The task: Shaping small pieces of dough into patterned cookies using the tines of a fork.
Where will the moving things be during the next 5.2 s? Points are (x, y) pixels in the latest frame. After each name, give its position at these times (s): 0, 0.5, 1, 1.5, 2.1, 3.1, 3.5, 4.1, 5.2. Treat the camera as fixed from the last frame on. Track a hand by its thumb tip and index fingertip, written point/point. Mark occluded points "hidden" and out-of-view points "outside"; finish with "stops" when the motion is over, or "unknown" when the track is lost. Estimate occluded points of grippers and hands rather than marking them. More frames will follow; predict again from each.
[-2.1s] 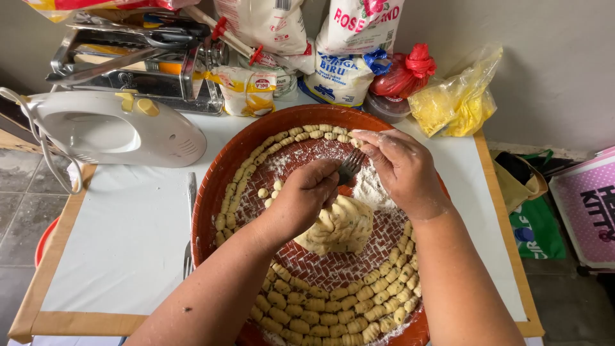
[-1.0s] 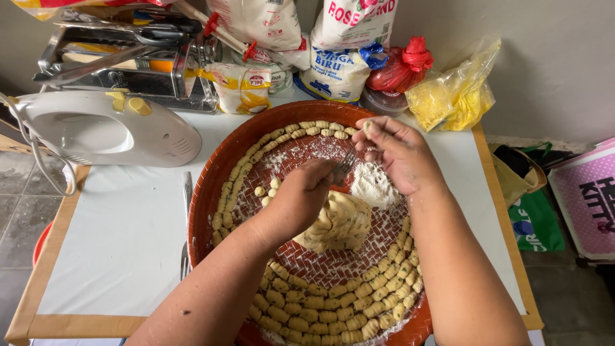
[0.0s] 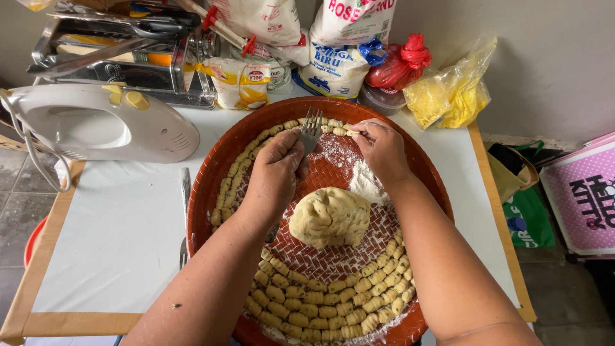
metal fork: (307, 143) (307, 142) (287, 130) (292, 131) (319, 154) (320, 163) (326, 161) (329, 161) (330, 166)
small dough piece: hidden hidden (284, 188) (286, 191) (337, 142) (335, 154) (340, 153) (344, 154) (348, 155)
left hand: (295, 149)/(302, 132) (294, 149)/(303, 130) (283, 134)/(292, 114) (285, 139)/(295, 122) (316, 153)/(324, 141) (342, 160)/(338, 169) (345, 160)/(344, 170) (347, 164)/(347, 170) (342, 169)/(346, 174)
right hand: (354, 136)/(352, 129) (354, 138)/(355, 136) (300, 175)/(294, 177) (288, 197)/(289, 192) (339, 146)/(339, 133) (340, 150)/(344, 118) (338, 150)/(338, 125) (342, 138)/(340, 124) (350, 131)/(344, 128)

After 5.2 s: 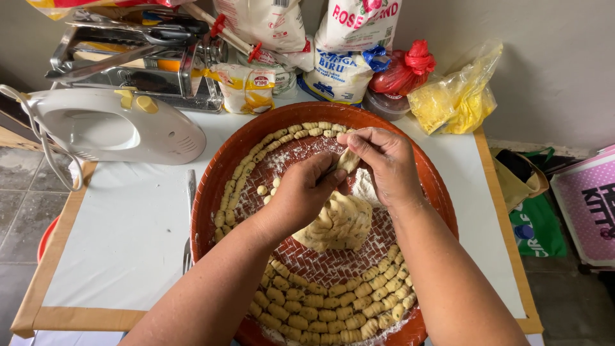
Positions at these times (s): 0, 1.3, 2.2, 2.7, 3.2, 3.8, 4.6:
small dough piece: (348, 160) (342, 148) (346, 154) (351, 158) (350, 155) (348, 148) (345, 148)
left hand: (342, 173)/(346, 178) (340, 164)/(349, 164) (342, 174)/(347, 172) (346, 180)/(350, 174) (341, 176)/(345, 174) (344, 169)/(345, 174) (341, 170)/(350, 166)
right hand: (350, 135)/(345, 132) (337, 153)/(331, 118) (352, 138)/(344, 109) (351, 135)/(345, 107) (366, 125)/(345, 108) (335, 152)/(335, 112) (352, 136)/(340, 103)

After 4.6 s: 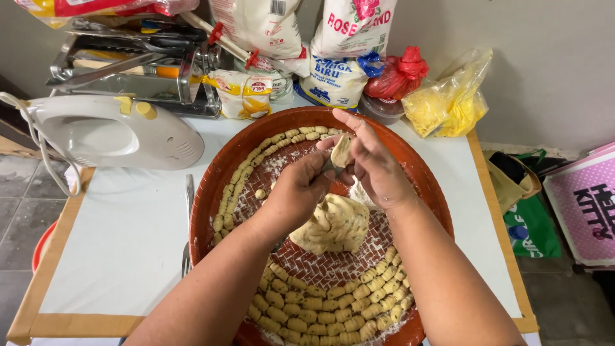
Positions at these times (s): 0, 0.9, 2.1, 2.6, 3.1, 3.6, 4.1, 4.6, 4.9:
small dough piece: (341, 151) (344, 159) (347, 158) (347, 162) (342, 152) (347, 152) stops
right hand: (348, 140)/(336, 107) (347, 146)/(345, 106) (358, 140)/(350, 105) (353, 143)/(345, 106) (346, 150)/(347, 107) (373, 132)/(351, 105) (366, 138)/(354, 101) (363, 137)/(359, 103) (370, 132)/(356, 103)

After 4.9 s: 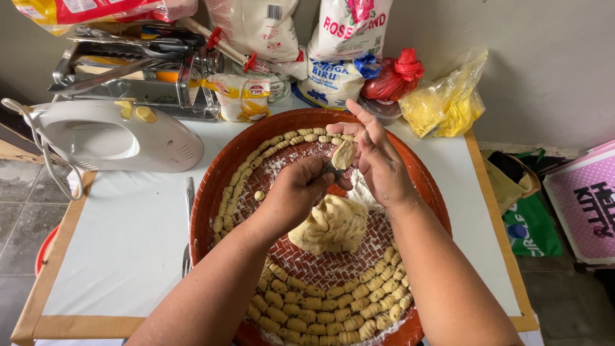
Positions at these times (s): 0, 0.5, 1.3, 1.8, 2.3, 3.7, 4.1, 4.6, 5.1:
small dough piece: (344, 155) (338, 143) (337, 140) (337, 138) (338, 136) (342, 141) stops
left hand: (331, 175)/(344, 172) (329, 169)/(337, 172) (330, 168)/(334, 167) (328, 170)/(331, 171) (331, 169)/(336, 170) (332, 173)/(339, 174) stops
right hand: (366, 132)/(353, 104) (352, 142)/(352, 129) (332, 151)/(336, 145) (331, 154)/(334, 143) (329, 153)/(332, 143) (337, 145)/(340, 138) (339, 145)/(341, 137) (338, 151)/(346, 133) (343, 144)/(346, 131)

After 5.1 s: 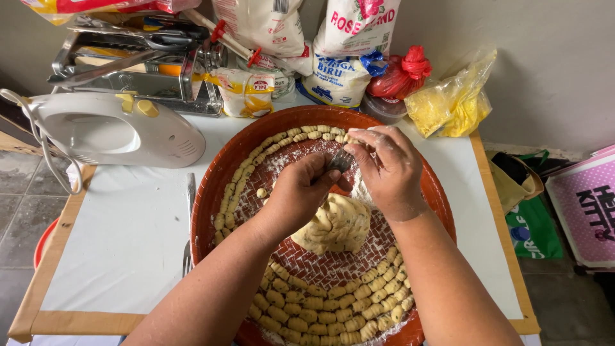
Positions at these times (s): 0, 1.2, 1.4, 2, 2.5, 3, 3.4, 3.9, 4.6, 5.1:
metal fork: (336, 164) (338, 166) (340, 166) (340, 167) (323, 161) (308, 144) (306, 145) (301, 140) (276, 129) (260, 123)
small dough piece: (352, 140) (363, 138) (365, 137) (362, 134) (390, 126) (371, 151) (367, 151) (363, 155) stops
left hand: (336, 175)/(343, 174) (338, 175)/(343, 176) (338, 176)/(346, 179) (339, 179)/(345, 181) (325, 168)/(334, 164) (310, 154)/(319, 147) (309, 153)/(318, 146) (302, 146)/(312, 140) (283, 132)/(291, 123) (265, 127)/(273, 118)
right hand: (348, 144)/(352, 130) (353, 140)/(357, 126) (354, 142)/(359, 125) (359, 139)/(359, 120) (389, 125)/(383, 116) (370, 158)/(370, 148) (369, 157)/(369, 149) (376, 148)/(375, 144) (369, 200)/(357, 182) (294, 189)/(284, 186)

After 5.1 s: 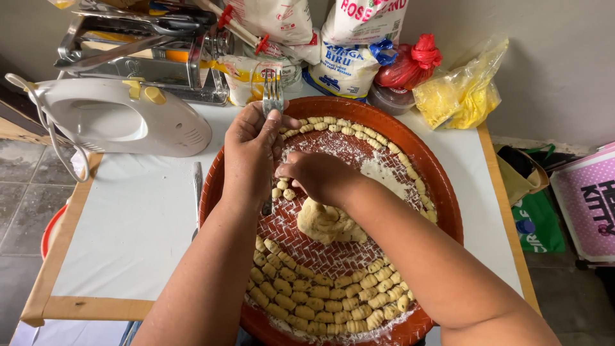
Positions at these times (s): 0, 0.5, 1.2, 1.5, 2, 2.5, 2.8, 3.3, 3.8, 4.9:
metal fork: (272, 110) (305, 130) (332, 156) (335, 158) (340, 163) (341, 163) (343, 164) (343, 163) (345, 165) (349, 161)
small dough piece: hidden (371, 112) (348, 150) (348, 151) (354, 152) (356, 152) (358, 153) (360, 153) (361, 153) (363, 142)
left hand: (277, 114)/(285, 104) (310, 137)/(316, 125) (345, 153)/(350, 157) (350, 157)/(350, 168) (365, 163)/(355, 175) (358, 162)/(355, 175) (356, 162)/(355, 174) (354, 163)/(354, 176) (356, 166)/(355, 178) (357, 173)/(357, 173)
right hand: (303, 177)/(293, 175) (373, 123)/(370, 104) (351, 152)/(352, 144) (352, 152)/(350, 141) (361, 147)/(361, 128) (353, 149)/(355, 132) (359, 136)/(358, 125) (375, 128)/(374, 147) (377, 124)/(361, 135) (353, 145)/(355, 122)

